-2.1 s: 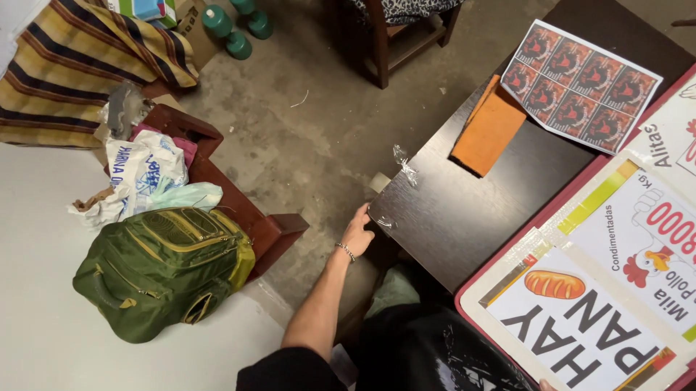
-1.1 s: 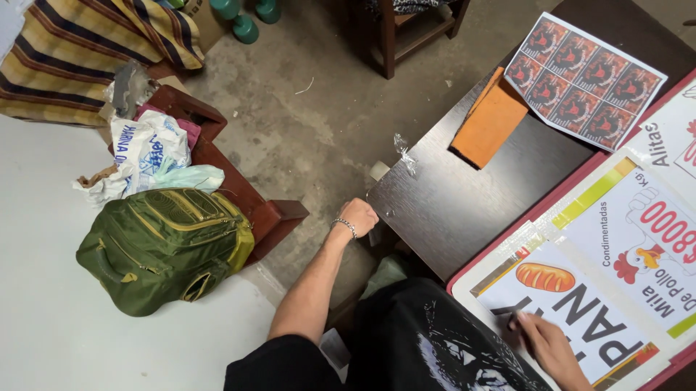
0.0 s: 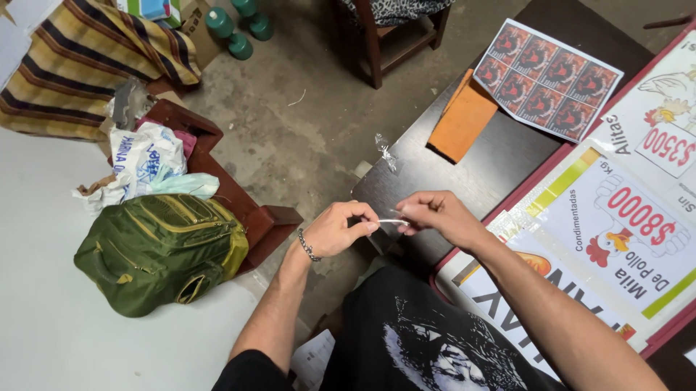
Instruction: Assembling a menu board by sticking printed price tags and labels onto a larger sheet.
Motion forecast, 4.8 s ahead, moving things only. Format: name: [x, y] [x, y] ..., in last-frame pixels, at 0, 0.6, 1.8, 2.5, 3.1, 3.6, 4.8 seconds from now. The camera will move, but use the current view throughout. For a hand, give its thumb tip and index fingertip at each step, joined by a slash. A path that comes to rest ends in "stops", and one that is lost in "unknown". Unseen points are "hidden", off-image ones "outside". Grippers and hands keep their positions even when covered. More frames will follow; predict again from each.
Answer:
strip of clear adhesive tape: [391, 222] [420, 224] [644, 201] [650, 283] [600, 267] [595, 262] [581, 261]
left hand: [375, 226]/[376, 228] [401, 227]/[404, 227] [524, 234]/[546, 200] [541, 220]/[536, 216] [536, 206]/[533, 201] [529, 201]/[534, 181] [526, 207]/[523, 189]
right hand: [405, 210]/[397, 211] [437, 225]/[443, 201] outside outside [682, 324]/[692, 323] [675, 318]/outside [651, 312]/[677, 314]

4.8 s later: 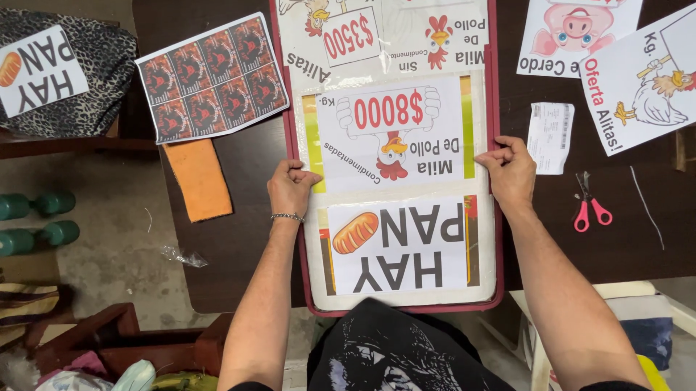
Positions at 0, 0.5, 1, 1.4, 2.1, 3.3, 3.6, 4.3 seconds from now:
left hand: [320, 176]/[304, 165] [321, 178]/[304, 168] [321, 177]/[298, 165] [322, 178]/[289, 161] [391, 217]/[373, 191] [432, 224]/[404, 169] [433, 217]/[402, 164] [421, 206]/[401, 162]
right hand: [477, 158]/[494, 141] [475, 159]/[494, 142] [474, 159]/[495, 142] [476, 159]/[494, 142] [474, 160]/[493, 141] [474, 160]/[504, 137] [474, 159]/[505, 138] [388, 218]/[395, 162]

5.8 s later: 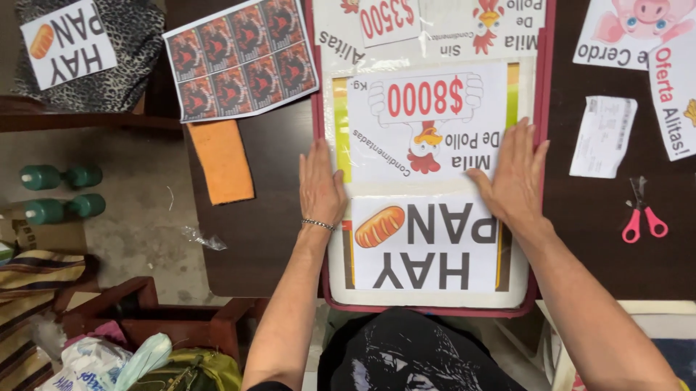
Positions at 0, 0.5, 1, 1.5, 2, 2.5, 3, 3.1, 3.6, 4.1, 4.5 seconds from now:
left hand: [340, 170]/[325, 140] [338, 156]/[347, 123] [331, 158]/[327, 129] [324, 162]/[329, 127] [332, 155]/[343, 146] [328, 154]/[341, 148] [328, 157]/[343, 148] [329, 155]/[345, 144] [322, 152]/[328, 144] [330, 161]/[341, 148] [356, 170]/[350, 158]
right hand: [464, 171]/[510, 127] [364, 138]/[342, 117] [345, 109]/[343, 110] [364, 111]/[354, 105] [355, 95]/[359, 92] [358, 91]/[360, 88] [363, 121]/[354, 100] [347, 118]/[360, 117] [346, 127]/[353, 135] [355, 137]/[358, 142] [351, 134]/[359, 136]

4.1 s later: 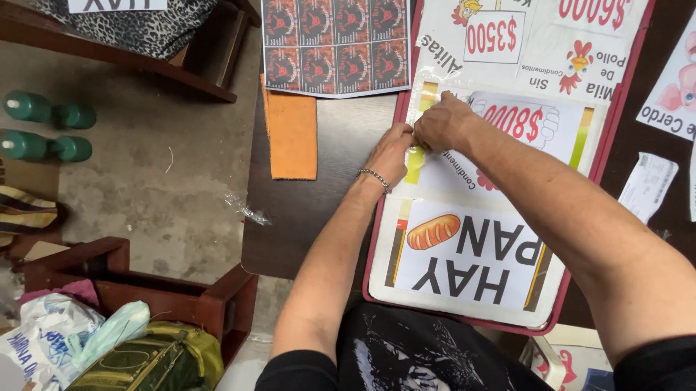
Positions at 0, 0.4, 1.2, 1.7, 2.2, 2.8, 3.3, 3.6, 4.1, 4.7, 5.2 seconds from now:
left hand: [399, 157]/[413, 148] [427, 172]/[421, 159] [416, 156]/[410, 158] [417, 158]/[412, 158] [417, 159]/[413, 162] [418, 160]/[416, 165] stops
right hand: [431, 140]/[431, 145] [429, 137]/[435, 140] [434, 179]/[422, 135] [434, 179]/[422, 136] [434, 180]/[420, 135] [434, 182]/[419, 135] [433, 182]/[419, 136] [434, 182]/[419, 135] [433, 182]/[418, 135] [433, 183]/[420, 135] [420, 190]/[450, 158]

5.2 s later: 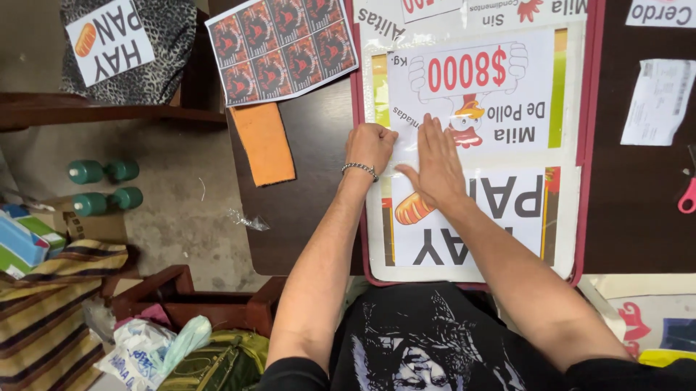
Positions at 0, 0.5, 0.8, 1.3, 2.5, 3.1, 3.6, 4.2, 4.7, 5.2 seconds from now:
left hand: [393, 136]/[393, 143] [395, 135]/[395, 142] [393, 137]/[393, 141] [395, 138]/[393, 137] [384, 142]/[386, 139] [381, 143]/[370, 138] [343, 190]/[336, 187] [396, 183]/[393, 160] [514, 189]/[506, 129] [611, 188]/[579, 117]
right hand: [395, 167]/[419, 128] [394, 169]/[412, 133] [387, 170]/[415, 129] [378, 174]/[412, 125] [371, 174]/[402, 124] [360, 178]/[396, 124] [352, 175]/[385, 126] [427, 164]/[432, 133] [563, 183]/[593, 149] [566, 186]/[586, 154]

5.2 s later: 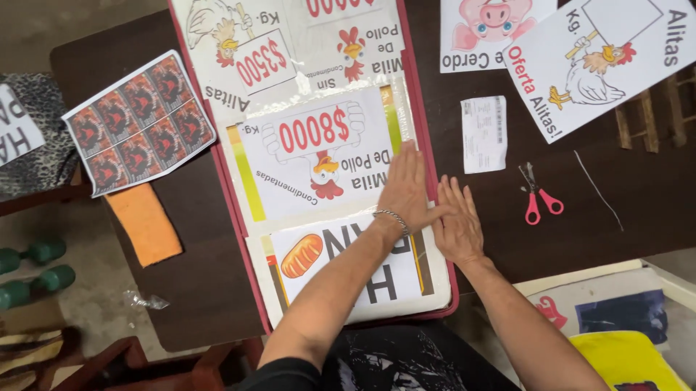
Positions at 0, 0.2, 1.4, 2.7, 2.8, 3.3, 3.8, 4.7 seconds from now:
left hand: [458, 215]/[421, 154] [451, 218]/[432, 172] [297, 213]/[267, 188] [302, 230]/[280, 204] [299, 226]/[279, 199] [308, 228]/[288, 199] [332, 222]/[307, 193] [347, 205]/[307, 181]
right hand: [432, 214]/[440, 183] [436, 212]/[438, 182] [330, 208]/[334, 173] [299, 215]/[281, 189] [331, 194]/[323, 163] [409, 201]/[418, 168] stops

